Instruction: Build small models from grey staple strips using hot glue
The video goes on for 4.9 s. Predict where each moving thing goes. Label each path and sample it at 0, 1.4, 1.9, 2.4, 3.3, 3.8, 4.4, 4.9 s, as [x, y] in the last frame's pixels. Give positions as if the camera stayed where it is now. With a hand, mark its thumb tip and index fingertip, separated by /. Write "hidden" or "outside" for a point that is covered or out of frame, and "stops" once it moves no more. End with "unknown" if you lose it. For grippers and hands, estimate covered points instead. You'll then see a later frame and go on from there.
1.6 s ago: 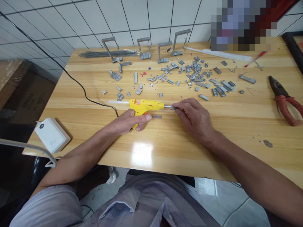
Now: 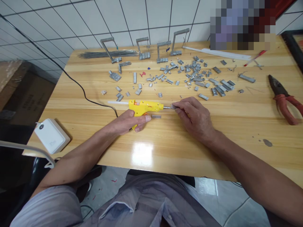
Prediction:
yellow hot glue gun: [143, 108] [143, 107] [142, 106] [143, 107] [142, 107] [133, 97] [87, 74] [92, 77]
short grey staple strip: [174, 107] [175, 106] [172, 108] [173, 107] [175, 106] [185, 99] [175, 107] [169, 113]
left hand: [152, 118]/[140, 127] [151, 117]/[140, 126] [151, 117]/[139, 126] [151, 117]/[140, 126] [151, 117]/[142, 125] [144, 104]/[141, 107] [91, 82]/[89, 76] [92, 86]/[89, 77]
right hand: [177, 109]/[171, 106] [178, 108]/[171, 106] [177, 109]/[169, 108] [178, 110]/[170, 107] [177, 107]/[172, 106] [187, 101]/[182, 97] [177, 109]/[173, 107] [172, 114]/[168, 113]

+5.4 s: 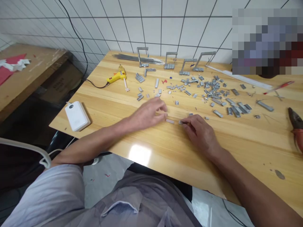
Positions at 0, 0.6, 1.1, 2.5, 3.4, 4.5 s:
short grey staple strip: [182, 123] [178, 124] [177, 124] stops
left hand: [164, 112]/[164, 111] [171, 122]/[172, 122] stops

